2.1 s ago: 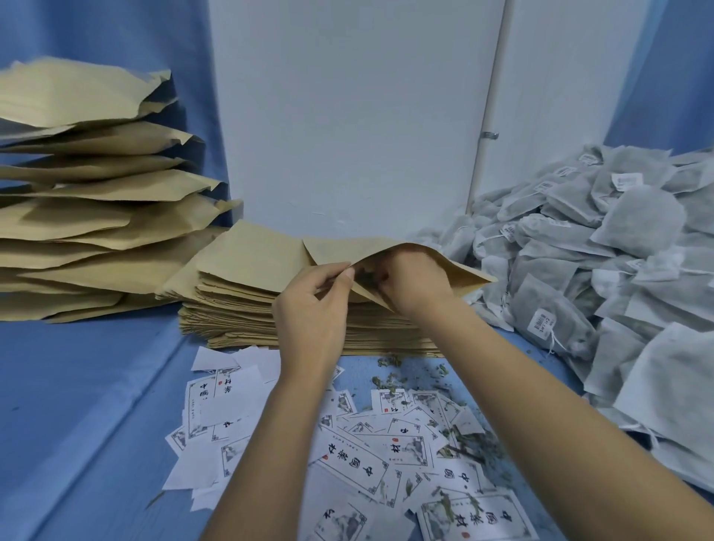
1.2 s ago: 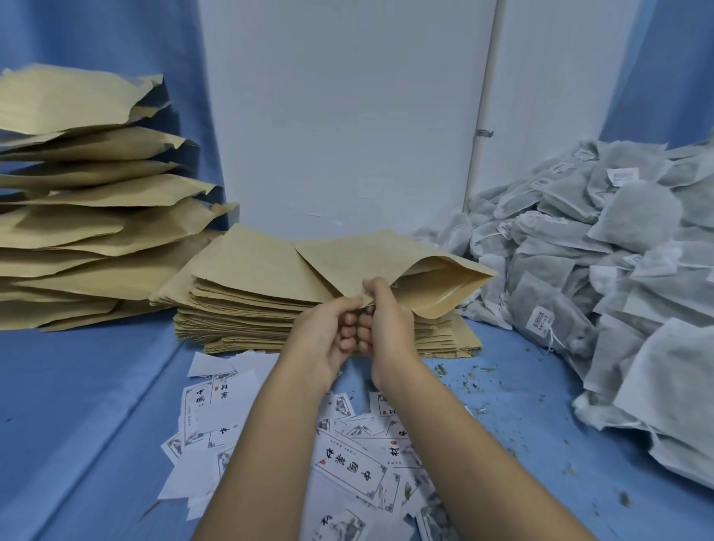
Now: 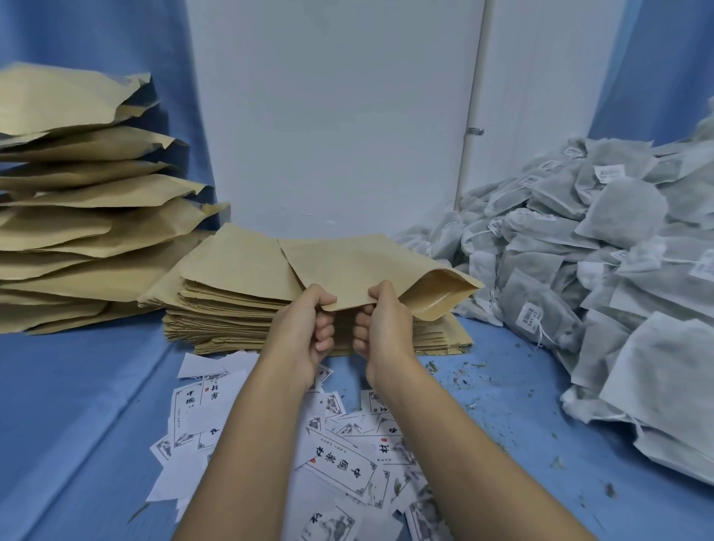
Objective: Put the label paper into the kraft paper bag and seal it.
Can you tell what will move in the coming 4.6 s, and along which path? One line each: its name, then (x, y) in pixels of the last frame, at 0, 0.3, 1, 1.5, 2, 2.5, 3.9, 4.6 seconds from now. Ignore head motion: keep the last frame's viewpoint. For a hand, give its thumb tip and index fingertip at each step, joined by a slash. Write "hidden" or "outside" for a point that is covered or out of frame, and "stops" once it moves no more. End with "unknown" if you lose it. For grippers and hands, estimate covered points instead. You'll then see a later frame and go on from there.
kraft paper bag: (370, 273) (369, 273) (347, 273) (335, 273) (309, 270) (290, 267) (343, 274) (343, 277)
left hand: (335, 302)/(322, 306) (328, 299)/(315, 304) (324, 296)/(323, 303) (347, 300)/(345, 316) (321, 292)/(313, 305) (343, 306)/(344, 322) (312, 300)/(308, 310) (270, 294)/(263, 309)
right hand: (368, 296)/(374, 307) (379, 299)/(385, 305) (359, 300)/(368, 314) (355, 304)/(360, 317) (363, 309)/(375, 318) (350, 311)/(359, 319) (388, 302)/(390, 310) (393, 305)/(392, 308)

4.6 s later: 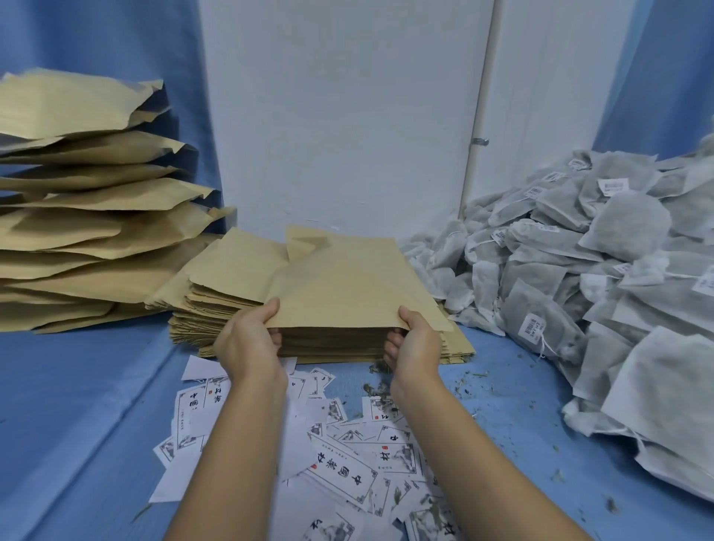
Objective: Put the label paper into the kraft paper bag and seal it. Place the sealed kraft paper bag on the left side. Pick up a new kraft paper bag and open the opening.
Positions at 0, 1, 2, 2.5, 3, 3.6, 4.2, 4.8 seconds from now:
kraft paper bag: (348, 284) (274, 250) outside outside hidden hidden hidden hidden
kraft paper bag: (240, 265) (240, 265) (240, 265) (240, 265) (240, 265) (284, 258) (318, 264) (324, 269)
left hand: (275, 299)/(268, 314) (271, 273)/(261, 247) (16, 78)/(14, 67) (139, 173)/(139, 172) (276, 281)/(288, 264) (240, 274)/(252, 265) (344, 307)/(349, 292) (337, 316)/(341, 251)
right hand: (396, 313)/(395, 316) (348, 304)/(351, 276) (117, 102)/(137, 100) (211, 199)/(202, 191) (278, 309)/(285, 303) (350, 325)/(308, 295) (346, 314)/(341, 305) (341, 318)/(349, 311)

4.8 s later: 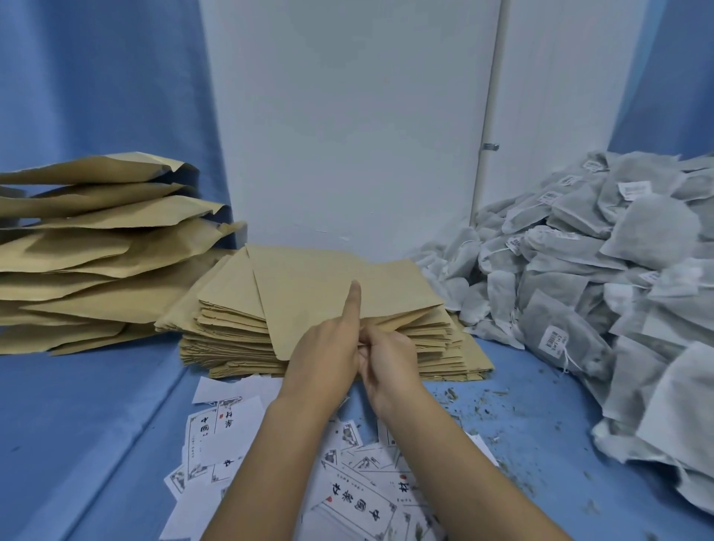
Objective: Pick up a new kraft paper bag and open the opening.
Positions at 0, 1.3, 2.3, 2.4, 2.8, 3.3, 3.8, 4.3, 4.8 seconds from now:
kraft paper bag: (335, 296) (335, 256) (344, 283) (342, 283) (330, 282) (333, 291) (337, 282) (345, 261) (369, 208)
left hand: (349, 335)/(352, 267) (319, 299)/(338, 279) (318, 330)/(324, 314) (319, 329)/(328, 316) (295, 314)/(268, 259) (257, 298)/(260, 285) (313, 277)/(310, 246) (295, 252)/(296, 248) (319, 195)/(322, 209)
right hand: (353, 337)/(361, 330) (375, 319)/(341, 269) (403, 308)/(383, 254) (402, 307)/(379, 256) (387, 294)/(387, 276) (402, 299)/(407, 273) (381, 265)/(379, 271) (441, 277)/(430, 258) (424, 280)/(414, 254)

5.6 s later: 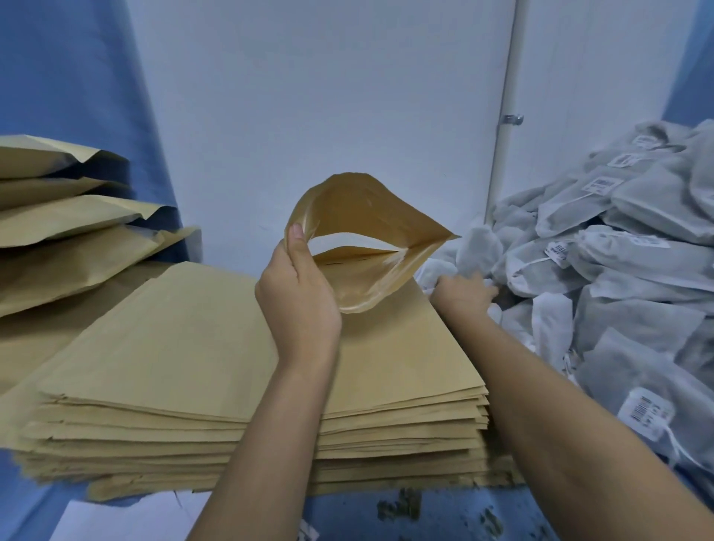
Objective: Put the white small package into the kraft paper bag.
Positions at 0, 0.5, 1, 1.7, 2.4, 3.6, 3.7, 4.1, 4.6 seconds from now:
kraft paper bag: (359, 242) (356, 237) (398, 213) (379, 393) (360, 398) (377, 403) (380, 405) (381, 403) (383, 411)
bunch of white sachets: hidden (478, 313) (512, 378) (542, 396) (535, 396) (531, 393) (528, 401) (566, 438) (531, 415)
left hand: (285, 231)/(312, 275) (280, 226)/(307, 259) (274, 193)/(326, 257) (172, 387)/(250, 514) (150, 392)/(244, 487) (176, 394)/(270, 485) (180, 393)/(267, 491) (186, 393)/(271, 487) (191, 399)/(275, 493)
right hand: (439, 290)/(446, 289) (471, 269)/(471, 284) (480, 321)/(485, 335) (566, 353)/(555, 340) (645, 384)/(617, 342) (571, 354)/(585, 324) (562, 352)/(569, 321) (668, 382)/(611, 360) (514, 412)/(547, 336)

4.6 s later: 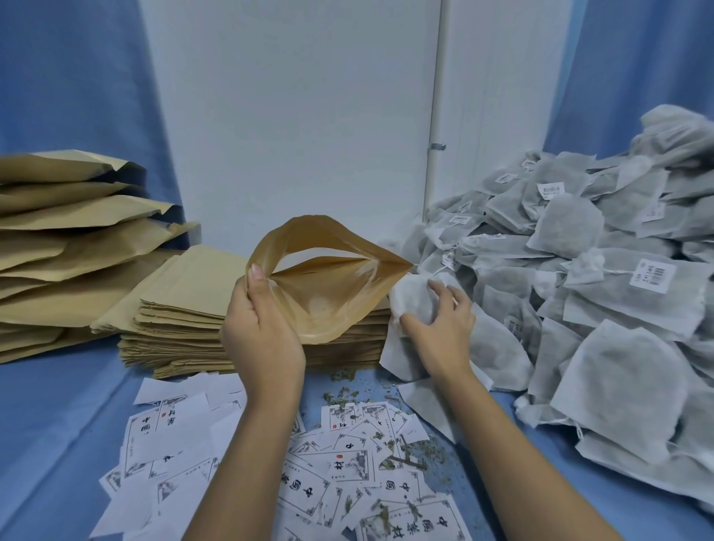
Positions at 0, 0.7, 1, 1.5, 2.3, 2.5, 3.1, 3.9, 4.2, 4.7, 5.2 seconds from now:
kraft paper bag: (321, 277) (321, 278) (321, 278) (314, 273) (306, 278) (306, 279) (330, 275) (328, 283) (325, 281) (346, 284) (336, 290)
bunch of white sachets: (416, 321) (406, 328) (417, 316) (409, 345) (367, 278) (359, 285) (337, 282) (308, 277) (308, 276) (326, 278) (319, 282)
white sachet: hidden hidden hidden hidden (411, 325) (411, 325) (414, 313) (416, 301) (427, 284) (434, 381) (417, 396)
white sachet: (431, 405) (431, 405) (431, 405) (431, 405) (431, 405) (431, 405) (431, 405) (431, 405) (431, 405) (431, 405) (464, 426)
left hand: (250, 269)/(281, 302) (248, 269)/(279, 302) (249, 270)/(280, 303) (237, 271)/(272, 295) (294, 265)/(300, 260) (280, 265)/(293, 260) (314, 270)/(322, 265) (255, 272)/(268, 275) (249, 271)/(266, 277) (277, 275)/(294, 279) (261, 278)/(271, 278)
right hand: (403, 315)/(430, 281) (406, 304)/(433, 300) (428, 291)/(430, 285) (408, 332)/(409, 295) (399, 285)/(403, 270) (400, 281)/(395, 279) (369, 285)/(336, 283) (413, 319)/(414, 336) (434, 270)/(448, 253) (438, 355)/(448, 354) (427, 378)/(445, 350)

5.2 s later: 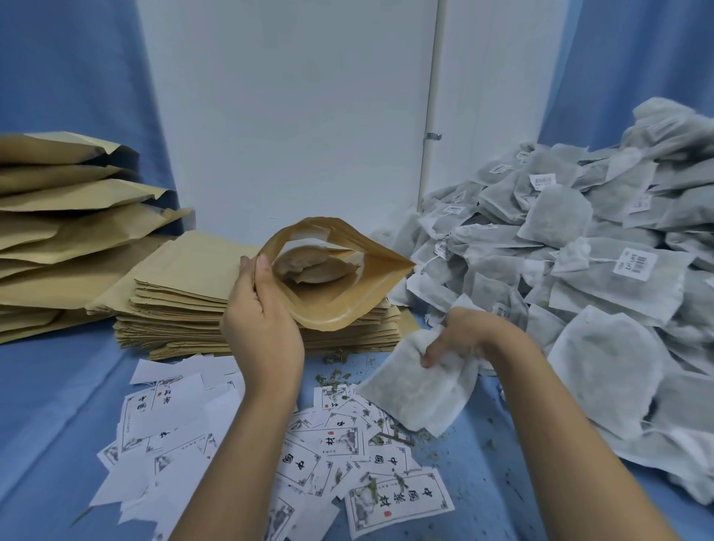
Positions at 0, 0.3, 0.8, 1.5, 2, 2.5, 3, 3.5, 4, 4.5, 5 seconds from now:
kraft paper bag: (329, 273) (321, 270) (300, 271) (323, 264) (313, 265) (322, 263) (343, 275) (344, 271) (336, 274) (338, 260) (324, 261)
white sachet: (407, 379) (389, 342) (357, 269) (346, 282) (338, 291) (343, 281) (348, 270) (337, 262) (336, 265) hidden hidden
white sachet: (448, 399) (418, 374) (356, 298) hidden hidden hidden hidden hidden hidden hidden hidden
white sachet: (484, 329) (484, 329) (484, 329) (484, 329) (484, 329) (484, 329) (484, 329) (495, 363) (400, 337) hidden hidden
left hand: (255, 260)/(265, 261) (243, 258)/(257, 257) (279, 270)/(274, 254) (324, 273)/(315, 258) (311, 269)/(308, 256) (309, 266)/(312, 252) (324, 274)/(324, 256) (300, 265)/(306, 251) (303, 273)/(308, 257) (322, 273)/(324, 254) (299, 265)/(307, 250)
right hand: (417, 361)/(436, 335) (405, 324)/(398, 308) (383, 267)/(375, 270) (331, 271)/(353, 281) (324, 290)/(351, 295) (337, 268)/(337, 282) (432, 295)/(428, 315) (443, 333)/(467, 312) (393, 312)/(392, 272) (345, 252)/(342, 254) (323, 263)/(318, 274)

